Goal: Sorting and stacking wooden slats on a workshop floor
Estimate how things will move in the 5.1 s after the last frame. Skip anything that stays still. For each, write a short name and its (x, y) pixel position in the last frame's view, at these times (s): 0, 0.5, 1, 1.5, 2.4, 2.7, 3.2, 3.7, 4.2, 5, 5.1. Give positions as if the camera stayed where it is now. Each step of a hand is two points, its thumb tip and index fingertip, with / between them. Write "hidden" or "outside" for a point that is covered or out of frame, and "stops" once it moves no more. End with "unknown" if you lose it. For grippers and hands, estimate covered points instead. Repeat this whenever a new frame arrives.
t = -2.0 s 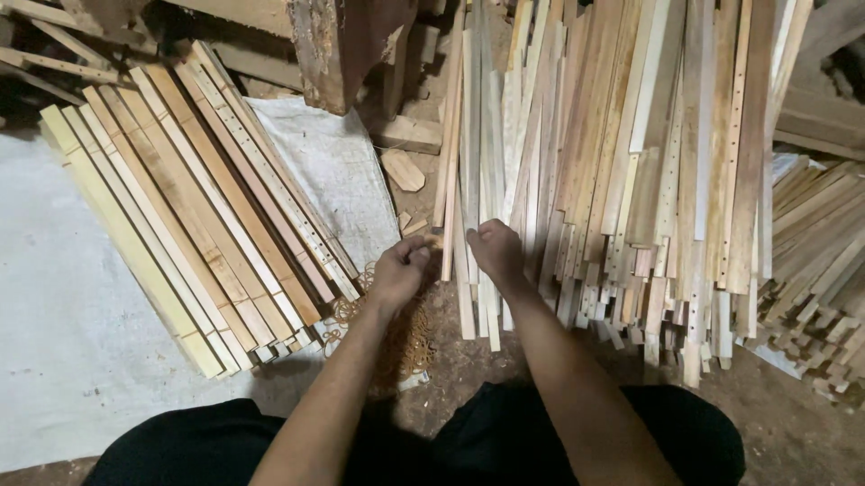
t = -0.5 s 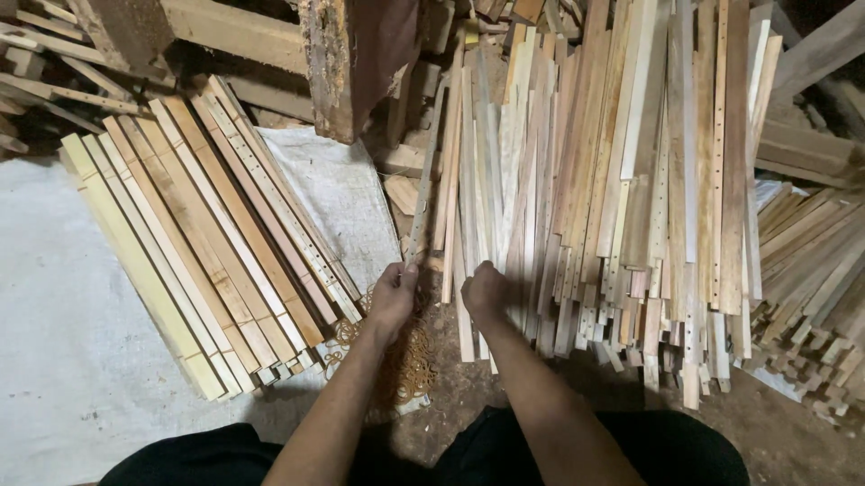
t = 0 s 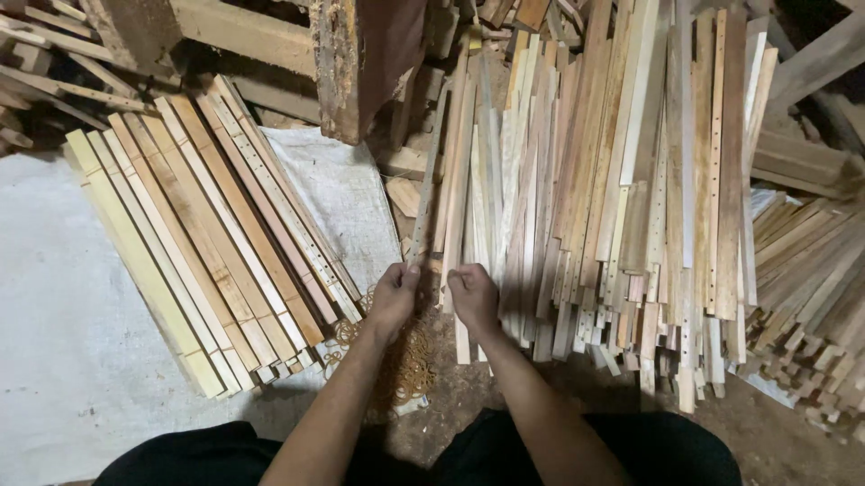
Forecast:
pair of pale grey drilled wooden slats: (435, 182) (428, 215) (384, 172) (299, 252) (303, 267) (306, 273) (291, 265) (343, 277) (299, 267) (182, 268) (234, 256)
rubber band: hidden hidden hidden hidden (352, 223) (352, 242) (272, 289) (351, 196) (315, 261) (48, 226) (34, 256)
left hand: (421, 268)/(427, 276) (407, 288)/(413, 289) (353, 238)/(339, 182) (302, 240)/(308, 209) (313, 260)/(273, 176) (327, 264)/(342, 228) (304, 246)/(313, 218) (379, 270)/(376, 252) (330, 273)/(304, 213) (85, 253)/(110, 206) (57, 270)/(85, 233)
right hand: (450, 275)/(454, 274) (452, 263)/(449, 262) (370, 267)/(364, 255) (353, 337)/(352, 313) (360, 205)/(364, 202) (367, 192)/(361, 203) (294, 333)/(273, 328) (360, 148)/(353, 172) (359, 281)/(341, 272) (358, 282)/(319, 281) (377, 242)/(349, 237)

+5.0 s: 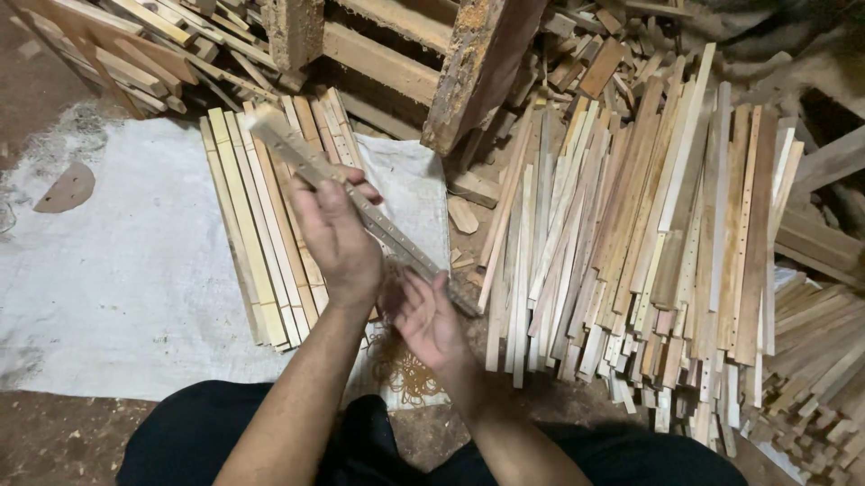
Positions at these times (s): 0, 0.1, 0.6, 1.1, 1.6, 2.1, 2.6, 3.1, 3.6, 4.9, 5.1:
pair of pale grey drilled wooden slats: (362, 209) (362, 223) (448, 215) (415, 221) (416, 229) (419, 233) (428, 234) (436, 249) (450, 241) (429, 227) (427, 223)
rubber band: (297, 159) (253, 183) hidden hidden hidden hidden hidden hidden hidden hidden hidden
rubber band: hidden hidden hidden hidden hidden (448, 220) (457, 221) (466, 227) (431, 224) hidden hidden
left hand: (319, 181)/(328, 157) (270, 195)/(280, 177) (448, 224)/(447, 178) (424, 206)/(429, 186) (431, 207)/(436, 187) (430, 213)/(408, 163) (443, 220)/(455, 208) (456, 235)/(464, 216) (466, 226)/(476, 212) (441, 227)/(437, 205) (440, 227)/(434, 202)
right hand: (445, 267)/(403, 265) (464, 240)/(436, 235) (447, 283)/(435, 271) (422, 340)/(431, 332) (433, 358)/(435, 358) (457, 217)/(455, 214) (467, 205)/(459, 207) (466, 209)/(462, 208) (435, 221)/(413, 218) (412, 297)/(410, 277) (414, 287)/(413, 278)

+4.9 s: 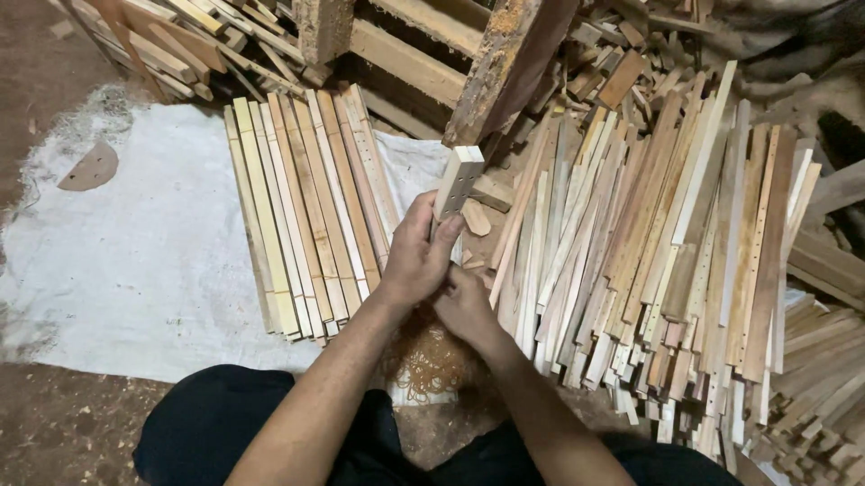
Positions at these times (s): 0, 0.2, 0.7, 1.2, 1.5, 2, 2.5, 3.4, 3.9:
pair of pale grey drilled wooden slats: (443, 223) (442, 219) (366, 191) (322, 210) (319, 205) stops
left hand: (461, 220)/(458, 199) (461, 221)/(455, 196) (351, 165)/(334, 143) (342, 284)/(333, 278) (335, 282)/(328, 274) (329, 265)/(329, 259) (474, 283)/(472, 273) (520, 301)/(516, 313) (513, 291)/(513, 310)
right hand: (424, 290)/(424, 270) (426, 280)/(426, 271) (379, 359)/(398, 365) (334, 318)/(350, 309) (341, 309)/(343, 299) (358, 310)/(364, 296) (524, 324)/(522, 324) (512, 322)/(508, 329) (515, 321)/(528, 325)

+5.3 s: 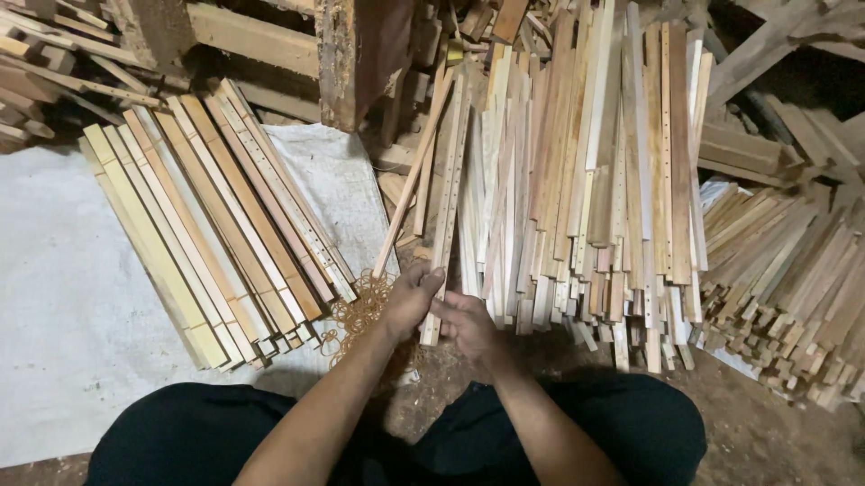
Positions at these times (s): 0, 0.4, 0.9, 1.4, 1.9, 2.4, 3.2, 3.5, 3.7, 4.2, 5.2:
pair of tan drilled wooden slats: (449, 203) (368, 164) (321, 162) (289, 194) (304, 190) (326, 203) (297, 214) (284, 216) (291, 222) (304, 221) (332, 240)
rubber band: hidden hidden hidden hidden hidden hidden (368, 280) (361, 286) (369, 266) (369, 255) (316, 173)
left hand: (435, 271)/(437, 269) (379, 207)/(381, 195) (319, 192)/(312, 166) (311, 185)/(276, 162) (309, 187)/(313, 174) (324, 192)/(328, 181) (310, 189)/(316, 184) (291, 183)/(306, 188) (296, 189)/(311, 195) (319, 198)/(323, 193) (372, 225)/(373, 205)
right hand: (425, 300)/(428, 304) (387, 343)/(385, 332) (344, 287)/(350, 255) (346, 307)/(344, 284) (330, 320)/(352, 316) (341, 309)/(343, 291) (366, 274)/(368, 270) (365, 281)/(368, 274) (370, 259)/(370, 258) (374, 246)/(382, 256) (325, 142)/(313, 139)

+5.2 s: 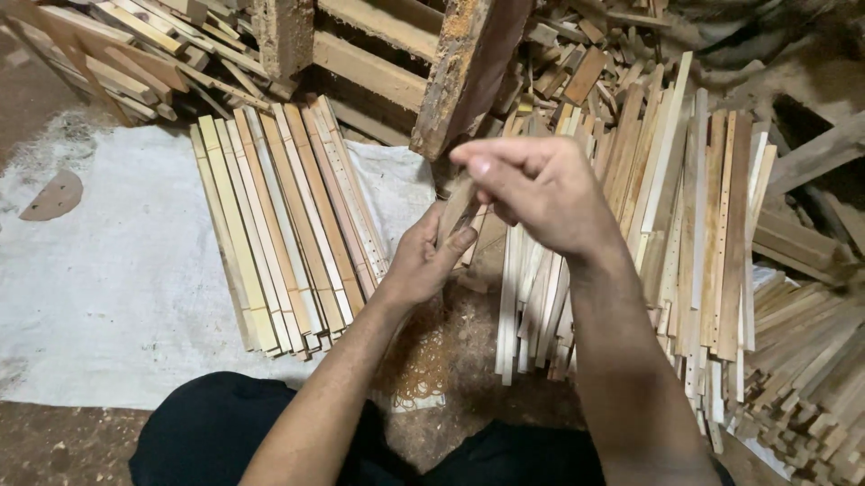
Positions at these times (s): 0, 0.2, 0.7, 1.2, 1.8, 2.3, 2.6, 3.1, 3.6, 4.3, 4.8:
pair of tan drilled wooden slats: (439, 243) (425, 233) (441, 255) (419, 236) (394, 228) (428, 213) (415, 224) (412, 225) (415, 229) (423, 235) (429, 240)
rubber band: (457, 182) (428, 251) (461, 183) (430, 229) (249, 212) hidden hidden hidden hidden hidden hidden
left hand: (479, 235)/(479, 219) (448, 217)/(450, 205) (479, 246)/(467, 241) (450, 235)/(429, 180) (269, 204)/(293, 192) (442, 206)/(442, 171) (427, 213)/(425, 196) (428, 211)/(426, 193) (431, 215)/(432, 198) (444, 224)/(426, 179) (449, 236)/(448, 242)
right hand: (476, 159)/(458, 155) (443, 285)/(430, 287) (467, 160)/(475, 177) (455, 256)/(452, 242) (474, 232)/(463, 228) (439, 280)/(431, 270) (413, 319)/(411, 303) (419, 349)/(412, 342) (415, 342)/(421, 329) (465, 223)/(461, 220) (523, 176)/(505, 196)

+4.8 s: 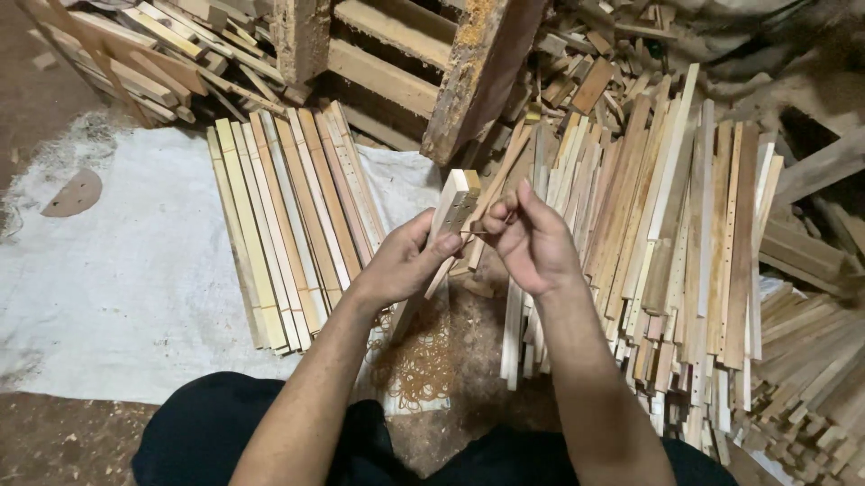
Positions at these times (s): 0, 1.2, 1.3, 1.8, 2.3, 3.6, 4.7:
pair of tan drilled wooden slats: (437, 243) (435, 235) (429, 234) (426, 229) (335, 209) (351, 192) (360, 216)
rubber band: (469, 232) (422, 239) (429, 230) (424, 224) (293, 140) hidden hidden
left hand: (457, 240)/(455, 246) (467, 238)/(452, 222) (455, 239)/(438, 203) (436, 243)/(428, 228) (358, 248)/(345, 241) (366, 261)/(369, 266) (447, 274)/(433, 261)
right hand: (529, 183)/(512, 202) (420, 274)/(415, 273) (463, 255)/(449, 241) (405, 306)/(404, 295) (386, 317)/(381, 306) (375, 288)/(378, 264) (450, 267)/(456, 267)

